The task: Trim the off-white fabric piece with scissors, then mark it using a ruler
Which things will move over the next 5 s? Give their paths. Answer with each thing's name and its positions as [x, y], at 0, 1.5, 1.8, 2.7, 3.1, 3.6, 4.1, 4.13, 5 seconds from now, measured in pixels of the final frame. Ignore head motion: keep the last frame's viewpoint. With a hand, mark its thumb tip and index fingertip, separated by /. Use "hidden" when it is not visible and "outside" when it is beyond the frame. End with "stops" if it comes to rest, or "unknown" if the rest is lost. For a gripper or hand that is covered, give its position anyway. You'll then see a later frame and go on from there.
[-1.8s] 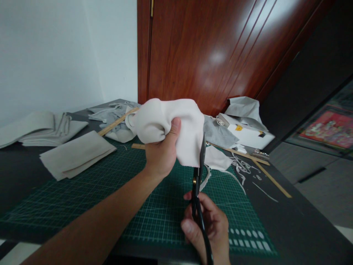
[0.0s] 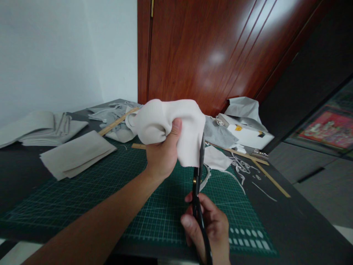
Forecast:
off-white fabric piece: [176, 127] [178, 128] [181, 132] [183, 134] [182, 134] [182, 134] [182, 134] [182, 134] [179, 137]
left hand: [179, 121]/[166, 111] [179, 122]/[167, 111] [182, 126]/[172, 113] [186, 129]/[176, 114] [184, 129]/[172, 114] [184, 129]/[173, 115] [184, 128]/[174, 115] [184, 128]/[174, 115] [197, 129]/[185, 127]

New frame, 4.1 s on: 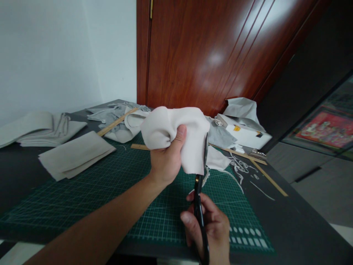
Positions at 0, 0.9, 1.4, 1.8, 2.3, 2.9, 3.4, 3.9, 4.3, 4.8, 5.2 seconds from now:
left hand: [183, 128]/[173, 115] [196, 129]/[184, 127] [196, 131]/[180, 119] [196, 130]/[183, 123] [197, 132]/[185, 125] [196, 113]/[181, 108] [197, 132]/[183, 122] [197, 132]/[179, 119] [197, 132]/[180, 118] [200, 131]/[187, 130] [199, 134]/[187, 133]
right hand: [178, 212]/[185, 201] [175, 214]/[183, 202] [176, 216]/[183, 201] [178, 222]/[183, 202] [180, 218]/[184, 202] [179, 217]/[183, 202] [177, 216]/[184, 202] stops

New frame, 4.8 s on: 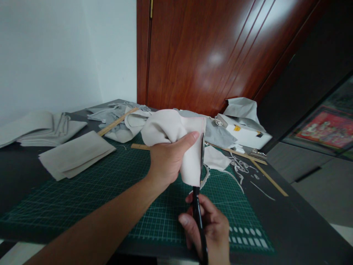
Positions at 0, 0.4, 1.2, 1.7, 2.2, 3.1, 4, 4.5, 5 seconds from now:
off-white fabric piece: [179, 136] [179, 136] [179, 137] [179, 138] [180, 139] [180, 140] [183, 143] stops
left hand: [200, 131]/[187, 130] [199, 134]/[187, 133] [195, 134]/[184, 138] [196, 135]/[188, 141] [197, 136]/[190, 141] [196, 139]/[191, 147] [197, 143]/[192, 154] stops
right hand: [175, 215]/[183, 203] [177, 213]/[184, 200] [178, 216]/[184, 199] [178, 217]/[184, 198] [178, 216]/[184, 197] [178, 218]/[184, 197] [181, 216]/[186, 199] stops

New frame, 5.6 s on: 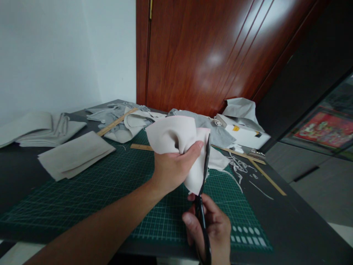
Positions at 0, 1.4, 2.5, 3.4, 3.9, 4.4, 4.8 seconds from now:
off-white fabric piece: [183, 144] [186, 145] [188, 146] [187, 146] [187, 146] [198, 160] [204, 162]
black tailor's scissors: [202, 186] [204, 187] [205, 187] [204, 187] [210, 182] [230, 155] [245, 154]
left hand: [198, 142]/[194, 149] [203, 146]/[193, 156] [204, 148]/[197, 153] [204, 147]/[196, 155] [203, 145]/[194, 149] [210, 149]/[204, 143] [197, 140]/[209, 141]
right hand: [180, 214]/[186, 200] [183, 216]/[188, 198] [183, 211]/[187, 203] [181, 210]/[187, 199] [195, 198]/[197, 191] [212, 166]/[218, 163] [230, 161]/[235, 160]

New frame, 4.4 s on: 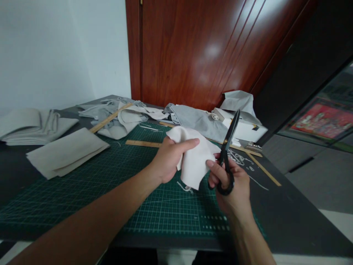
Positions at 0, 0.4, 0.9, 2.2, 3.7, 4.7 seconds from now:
off-white fabric piece: [193, 155] [199, 156] [202, 157] [214, 176] [200, 151] [207, 167]
black tailor's scissors: [225, 149] [240, 147] [245, 147] [233, 125] [232, 137] [226, 139]
left hand: [204, 142]/[199, 137] [191, 134]/[204, 135] [193, 137]/[205, 131] [205, 162]/[218, 159] unknown
right hand: [207, 160]/[214, 157] [225, 154]/[230, 153] [230, 156]/[233, 152] [223, 143]/[225, 134] [223, 145]/[225, 144] [221, 151]/[219, 146]

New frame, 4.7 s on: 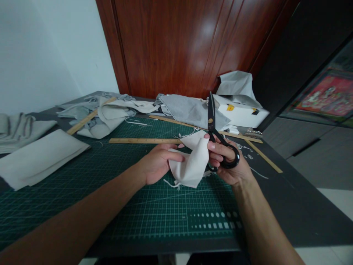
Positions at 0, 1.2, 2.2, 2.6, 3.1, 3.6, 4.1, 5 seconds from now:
off-white fabric piece: [191, 163] [192, 167] [189, 157] [186, 155] [187, 158] [181, 152] [157, 117] [152, 108]
black tailor's scissors: [212, 129] [213, 129] [213, 129] [213, 129] [211, 129] [209, 129] [188, 165] [179, 178]
left hand: [191, 160]/[190, 151] [192, 169]/[195, 156] [195, 161]/[197, 144] [195, 157]/[196, 152] [196, 150]/[193, 148] [190, 141]/[187, 141] [157, 102]/[152, 109] [148, 95]/[141, 106]
right hand: [205, 145]/[206, 138] [206, 144]/[207, 138] [203, 142]/[206, 137] [202, 142]/[205, 137] [198, 147]/[203, 138] [198, 143]/[202, 141] [179, 201]/[179, 174] [158, 228]/[170, 188]

